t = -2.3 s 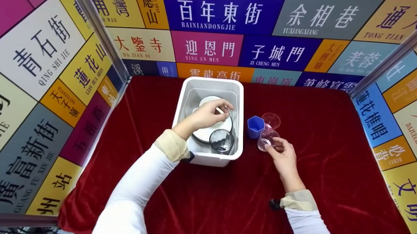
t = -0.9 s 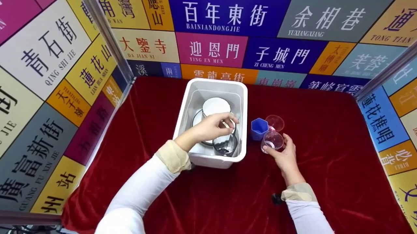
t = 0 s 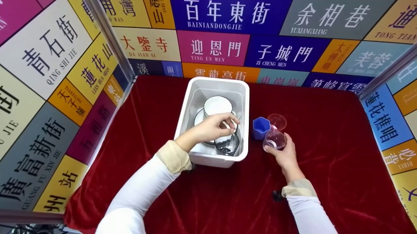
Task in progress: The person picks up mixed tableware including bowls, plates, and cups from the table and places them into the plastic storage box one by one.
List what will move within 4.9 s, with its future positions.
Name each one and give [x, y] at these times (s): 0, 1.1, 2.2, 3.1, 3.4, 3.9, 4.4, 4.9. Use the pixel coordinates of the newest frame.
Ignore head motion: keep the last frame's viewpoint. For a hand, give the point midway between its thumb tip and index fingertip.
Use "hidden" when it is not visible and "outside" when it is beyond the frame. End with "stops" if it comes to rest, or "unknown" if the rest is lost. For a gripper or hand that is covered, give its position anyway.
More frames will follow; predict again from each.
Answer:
clear plastic cup: [274, 140] [276, 141] [275, 145] [273, 143] [268, 143] [265, 142] [258, 136] [252, 134]
left hand: [240, 125] [239, 125] [244, 127] [252, 131] [257, 135] [260, 137] [260, 134] [255, 133]
right hand: [279, 137] [279, 137] [278, 140] [276, 137] [271, 136] [268, 136] [261, 131] [258, 131]

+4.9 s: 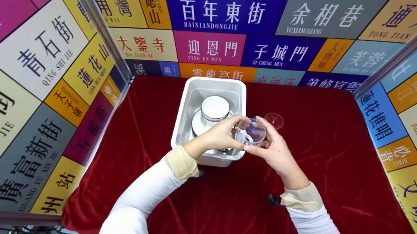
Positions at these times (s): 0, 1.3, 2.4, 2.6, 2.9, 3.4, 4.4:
clear plastic cup: [249, 133] [225, 129] [225, 139] stops
left hand: [252, 132] [230, 127] [228, 135] [229, 136] stops
right hand: [255, 130] [246, 130] [241, 133] stops

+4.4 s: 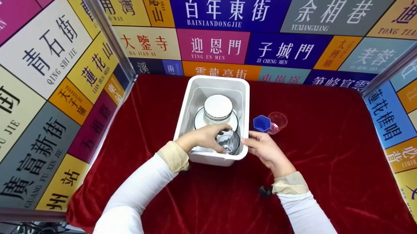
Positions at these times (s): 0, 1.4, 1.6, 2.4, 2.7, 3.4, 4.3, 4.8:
left hand: [233, 138] [238, 125] [238, 123] [243, 123] [247, 126] [250, 124] [256, 125] [252, 124]
right hand: [245, 133] [261, 127] [270, 126] [285, 121] [285, 120] [283, 117] [279, 118] [277, 116]

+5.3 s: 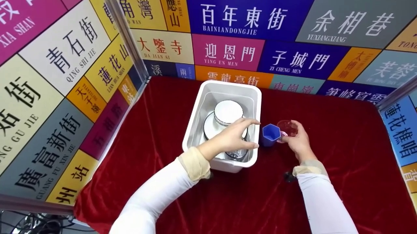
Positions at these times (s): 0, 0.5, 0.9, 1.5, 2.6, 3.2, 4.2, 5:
translucent pink cup: [287, 130] [290, 135] [292, 140] [290, 144] [277, 144] [276, 145] [262, 139] [245, 135]
left hand: [262, 131] [263, 132] [264, 132] [270, 134] [280, 142] [282, 143] [272, 139] [255, 132]
right hand: [289, 127] [294, 131] [296, 136] [293, 139] [279, 142] [281, 141] [270, 143] [255, 147]

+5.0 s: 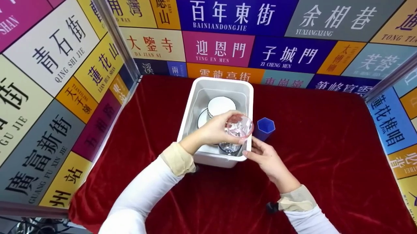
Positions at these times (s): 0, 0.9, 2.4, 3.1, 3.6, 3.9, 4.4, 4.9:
translucent pink cup: [238, 129] [233, 135] [232, 142] stops
left hand: [248, 125] [240, 132] [238, 140] [238, 139] [238, 140] [239, 139] [240, 136] [241, 128]
right hand: [248, 141] [246, 144] [245, 145] [245, 145] [246, 145] [248, 143] [255, 134] [260, 132]

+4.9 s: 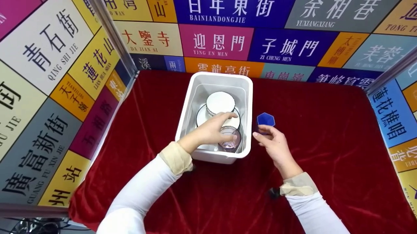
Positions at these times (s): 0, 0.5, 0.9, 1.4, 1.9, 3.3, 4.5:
left hand: [241, 124] [239, 120] [239, 119] [240, 120] [240, 120] [253, 119] [264, 122]
right hand: [260, 127] [270, 123] [272, 121] [269, 118] stops

